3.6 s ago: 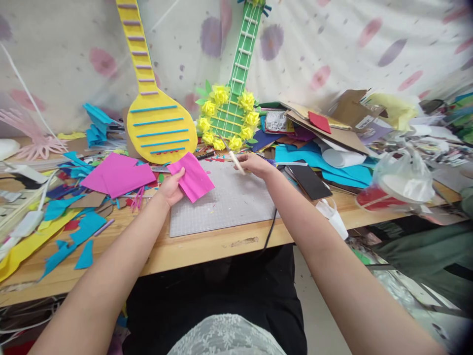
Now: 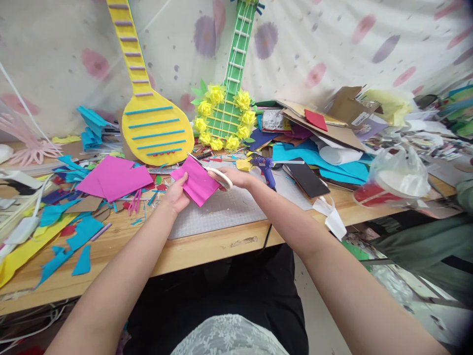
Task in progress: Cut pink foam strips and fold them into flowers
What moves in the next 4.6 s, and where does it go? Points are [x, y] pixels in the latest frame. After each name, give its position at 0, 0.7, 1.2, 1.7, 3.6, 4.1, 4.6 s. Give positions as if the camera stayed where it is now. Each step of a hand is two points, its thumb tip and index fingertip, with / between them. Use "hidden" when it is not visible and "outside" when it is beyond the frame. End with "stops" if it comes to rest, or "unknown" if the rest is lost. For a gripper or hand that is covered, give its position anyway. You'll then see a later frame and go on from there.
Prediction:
stack of pink foam squares: [197, 181] [197, 181] [163, 175] [144, 170] [160, 182] [163, 184] [166, 185]
white-handled scissors: [214, 175] [213, 172] [225, 162] [216, 168] [232, 166] stops
left hand: [189, 172]/[195, 168] [188, 172]/[193, 168] [161, 166]/[168, 164] [141, 160]/[148, 157] [173, 173]/[172, 174] [166, 194]/[167, 187] unknown
right hand: [205, 175]/[215, 184] [205, 172]/[217, 180] [223, 165]/[231, 163] [206, 168]/[217, 172] [173, 185]/[176, 184] [173, 182]/[177, 184] [175, 177]/[177, 180]

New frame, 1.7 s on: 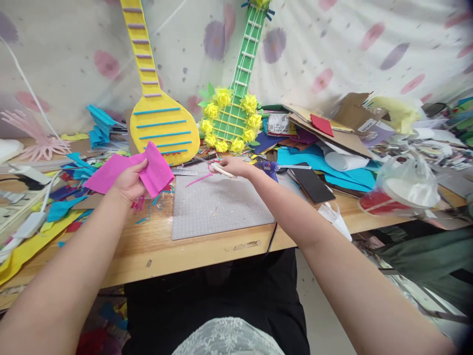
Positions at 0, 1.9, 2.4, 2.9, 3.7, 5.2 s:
stack of pink foam squares: [154, 170] [167, 182] [171, 184] [174, 185] stops
white-handled scissors: [222, 170] [237, 168] stops
left hand: [148, 159]/[155, 156] [178, 173]/[177, 174] [171, 194]/[172, 186] unknown
right hand: [211, 169]/[221, 174] [178, 185]/[181, 183] [178, 182]/[182, 183] [180, 177]/[182, 180] [176, 188]/[174, 181] [170, 185]/[176, 180]

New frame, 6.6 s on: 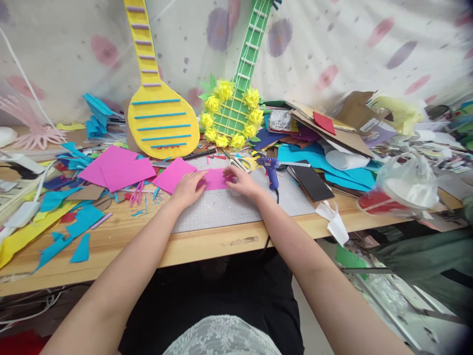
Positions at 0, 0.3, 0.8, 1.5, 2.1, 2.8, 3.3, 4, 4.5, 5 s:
left hand: [204, 187]/[209, 172] [209, 193]/[208, 172] [204, 184]/[198, 169] [202, 184]/[190, 163] [200, 183]/[196, 170] [200, 183]/[198, 178] stops

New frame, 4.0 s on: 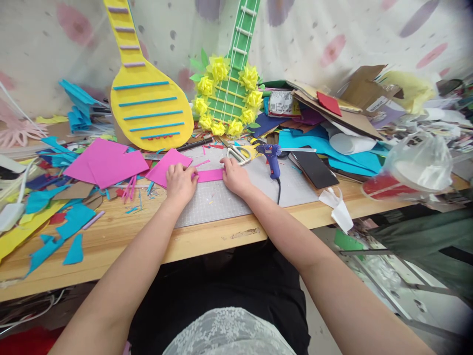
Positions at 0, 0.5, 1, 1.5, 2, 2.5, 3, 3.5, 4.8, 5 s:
single pink foam sheet: [208, 176] [208, 175] [208, 175] [206, 175] [203, 176] [204, 177] [206, 176] [203, 160] [204, 164] [205, 165]
left hand: [197, 176]/[196, 174] [209, 179]/[199, 172] [210, 179]/[197, 172] [210, 178]/[196, 167] [196, 181]/[187, 166] [199, 180]/[193, 165] [203, 180]/[203, 169] [197, 172]/[192, 163] [196, 181]/[196, 174] [196, 182]/[197, 178]
right hand: [225, 171]/[221, 163] [219, 173]/[221, 164] [226, 176]/[224, 162] [216, 175]/[210, 167] [217, 175]/[211, 168] [219, 178]/[210, 168] [219, 177]/[210, 169] [219, 172]/[210, 159] [205, 177]/[207, 179] [206, 177]/[208, 177]

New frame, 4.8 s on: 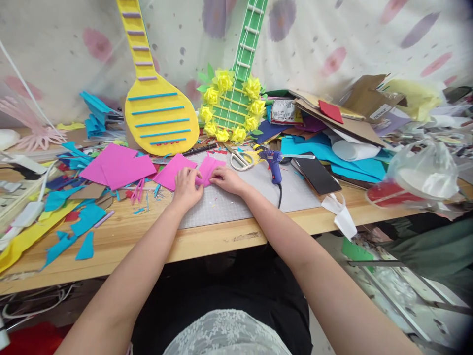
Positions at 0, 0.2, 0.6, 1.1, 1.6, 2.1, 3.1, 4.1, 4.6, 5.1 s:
left hand: [200, 184]/[201, 178] [200, 185]/[201, 181] [201, 185]/[202, 182] [201, 185]/[202, 183] [205, 182]/[204, 182] [209, 181]/[207, 181] [208, 182]/[206, 180] [194, 178]/[200, 171] [201, 180]/[201, 172] [203, 186]/[212, 169]
right hand: [209, 180]/[210, 183] [210, 180]/[212, 181] [210, 178]/[214, 180] [211, 178]/[214, 180] [211, 179]/[213, 179] [213, 176]/[211, 174] [218, 178]/[212, 174] [233, 173]/[227, 165] [230, 174]/[225, 164] [226, 175]/[216, 167]

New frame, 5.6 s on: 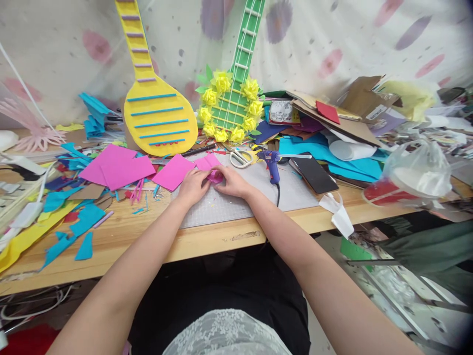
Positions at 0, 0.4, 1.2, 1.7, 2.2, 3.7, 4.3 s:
left hand: [209, 181]/[212, 173] [212, 177]/[215, 168] [214, 173]/[214, 164] [215, 172]/[215, 164] [214, 173]/[213, 170] [217, 176]/[215, 175] [218, 176]/[215, 175]
right hand: [218, 185]/[210, 172] [219, 182]/[213, 166] [228, 173]/[221, 161] [227, 173]/[220, 164] [220, 175]/[218, 166] [227, 174]/[220, 166] [224, 175]/[219, 167]

